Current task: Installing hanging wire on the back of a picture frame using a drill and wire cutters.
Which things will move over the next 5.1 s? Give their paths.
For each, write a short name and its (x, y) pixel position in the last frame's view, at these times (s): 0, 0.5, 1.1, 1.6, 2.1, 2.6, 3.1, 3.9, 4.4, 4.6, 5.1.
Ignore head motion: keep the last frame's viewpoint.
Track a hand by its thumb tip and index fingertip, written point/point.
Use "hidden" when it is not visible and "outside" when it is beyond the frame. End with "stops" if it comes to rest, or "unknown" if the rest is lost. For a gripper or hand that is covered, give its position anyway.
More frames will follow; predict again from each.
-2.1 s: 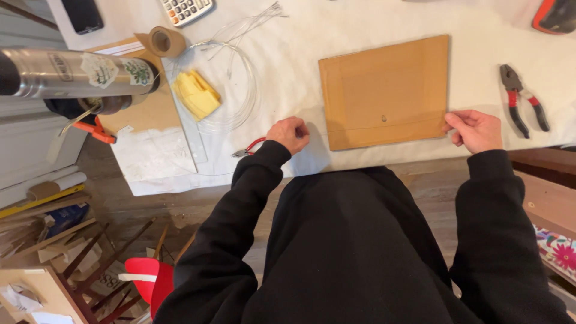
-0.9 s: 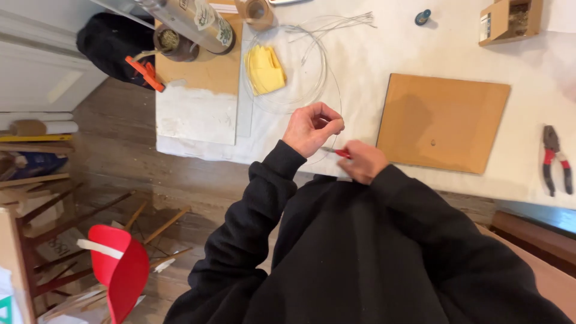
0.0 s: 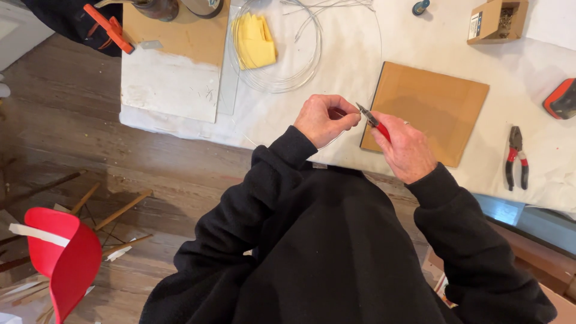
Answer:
small red-handled wire cutters: (373, 121) (369, 121) (365, 119) (347, 120) (333, 120) (321, 120) stops
cut length of hanging wire: hidden hidden hidden (344, 82) (362, 104) (402, 140) (427, 159) (486, 183) (521, 172) (503, 173) (427, 166)
left hand: (356, 118)/(355, 116) (354, 118)/(352, 118) (350, 115)/(348, 115) (347, 114)/(343, 113) (349, 120)/(344, 118) outside (383, 100)/(391, 79) (499, 182)/(495, 177) (512, 176)/(519, 172) (476, 172)/(492, 170) (382, 150)/(376, 146)
right hand: (373, 132)/(374, 114) (371, 131)/(374, 120) (356, 123)/(370, 127) (333, 136)/(341, 127) (375, 90)/(368, 86) (410, 131)/(408, 127) (426, 162)/(423, 156) (468, 193)/(463, 183) (520, 186)/(515, 165) (543, 158)/(531, 151) (467, 164)/(460, 159)

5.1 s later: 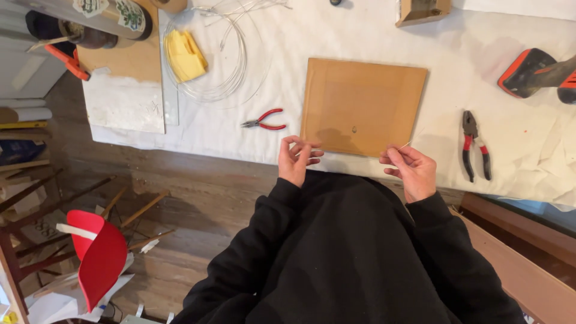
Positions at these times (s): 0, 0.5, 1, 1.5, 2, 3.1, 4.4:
cut length of hanging wire: (353, 157) (352, 157) (351, 156) (351, 152) (350, 144) (352, 146) (411, 126)
left hand: (306, 146)/(301, 142) (301, 145)/(297, 142) (301, 138)/(301, 139) (301, 132)/(298, 133) (293, 130)/(291, 132) (294, 131)/(295, 131) (316, 150)/(315, 149)
right hand: (393, 152)/(389, 148) (384, 153)/(382, 149) (397, 152)/(393, 149) (407, 148)/(416, 138) (408, 145)/(422, 136) (409, 146)/(425, 136) (445, 108)/(471, 103)

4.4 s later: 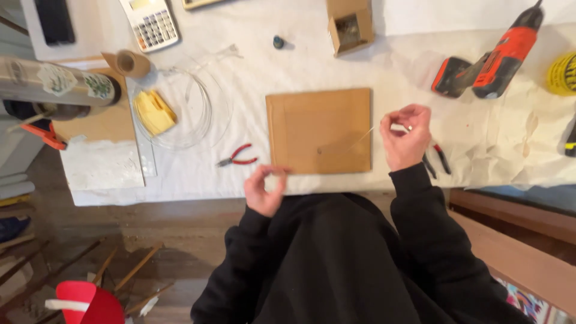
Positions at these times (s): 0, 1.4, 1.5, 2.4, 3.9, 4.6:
small red-handled wire cutters: (236, 157) (231, 165) (240, 170) (254, 167) (256, 172) (255, 181)
cut length of hanging wire: (362, 138) (175, 162) (174, 162) (244, 128) (255, 153) (263, 169)
left hand: (283, 173)/(282, 172) (190, 203)/(177, 181) (187, 201)/(173, 177) (220, 185)/(221, 151) (267, 181)/(275, 167) (260, 194)/(268, 195)
right hand: (386, 118)/(405, 111) (242, 174)/(239, 162) (238, 178)/(242, 165) (254, 177)/(246, 163) (270, 169)/(256, 146) (253, 167)/(243, 159)

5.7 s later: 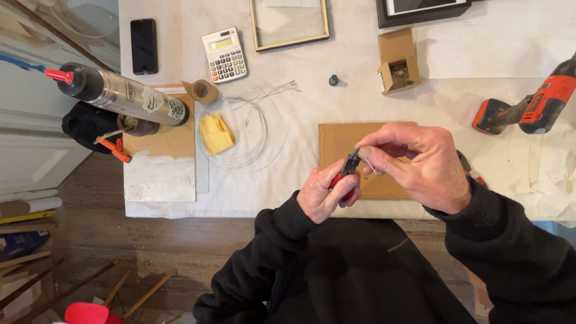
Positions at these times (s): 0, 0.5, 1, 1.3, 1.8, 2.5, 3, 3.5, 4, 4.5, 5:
small red-handled wire cutters: (347, 170) (350, 167) (356, 181) (361, 184) (357, 185) (357, 182) (365, 181) (370, 183) (369, 180) (365, 178) (368, 184)
cut length of hanging wire: (370, 164) (380, 143) (383, 160) (448, 183) (373, 159) (384, 180) (399, 173) (454, 197) (394, 158) (394, 164) (430, 177)
left hand: (356, 176)/(358, 182) (359, 174)/(356, 183) (361, 190)/(359, 198) (367, 199)/(362, 210) (363, 196)/(363, 202) (361, 190)/(349, 195) (368, 191)/(360, 200) (373, 195)/(362, 202) (373, 191)/(367, 198) (369, 189)/(356, 194) (373, 195)/(360, 199)
right hand: (367, 154)/(363, 150) (381, 164)/(383, 153) (421, 145)/(399, 132) (397, 144)/(377, 143) (393, 180)/(386, 161) (394, 170)/(393, 158) (398, 183)/(401, 159) (405, 163)/(396, 170) (405, 175)/(410, 155) (403, 163)/(403, 150) (400, 188)/(400, 170)

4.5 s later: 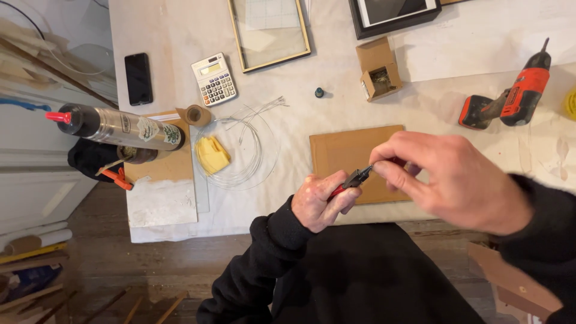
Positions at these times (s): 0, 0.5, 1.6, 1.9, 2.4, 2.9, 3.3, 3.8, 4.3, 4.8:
small red-handled wire cutters: (352, 182) (354, 187) (358, 183) (357, 183) (359, 186) stops
cut length of hanging wire: (375, 166) (409, 175) (378, 161) (380, 167) (409, 177) (384, 174) (422, 182) (381, 171) (411, 178) (386, 173)
left hand: (356, 192)/(345, 198) (360, 197)/(349, 203) (362, 195)/(352, 202) (360, 194)/(349, 201) (362, 198)/(348, 203) stops
right hand: (381, 164)/(379, 152) (381, 188)/(379, 171) (389, 172)/(388, 152) (387, 175)/(383, 154) (382, 190)/(381, 176) (391, 171)/(388, 164) (387, 178)/(398, 148) (397, 175)/(390, 158) (388, 189)/(390, 172) (393, 166)/(395, 161)

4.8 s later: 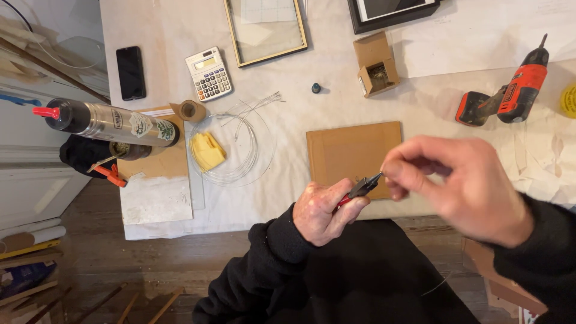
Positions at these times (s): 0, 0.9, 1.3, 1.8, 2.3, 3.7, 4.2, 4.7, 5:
small red-handled wire cutters: (360, 189) (358, 187) (352, 184) (354, 176) (395, 209) (408, 199) (415, 207) (413, 211) (412, 211)
cut length of hanging wire: (384, 174) (381, 171) (419, 177) (407, 158) (397, 179) (377, 149) (385, 152) (375, 152) (375, 151)
left hand: (363, 201)/(351, 204) (361, 200)/(347, 201) (359, 198)/(350, 207) (337, 184)/(369, 206) (370, 198)/(374, 190) (389, 195)/(387, 182) (398, 208)/(396, 187) (400, 212)/(401, 191) (401, 213)/(402, 191)
right hand: (391, 167)/(394, 162) (390, 177)/(389, 160) (397, 154)/(372, 152) (349, 184)/(335, 182) (392, 219)/(402, 230) (405, 208)/(410, 201) (410, 215)/(416, 207) (409, 221)/(418, 215) (409, 221)/(420, 216)

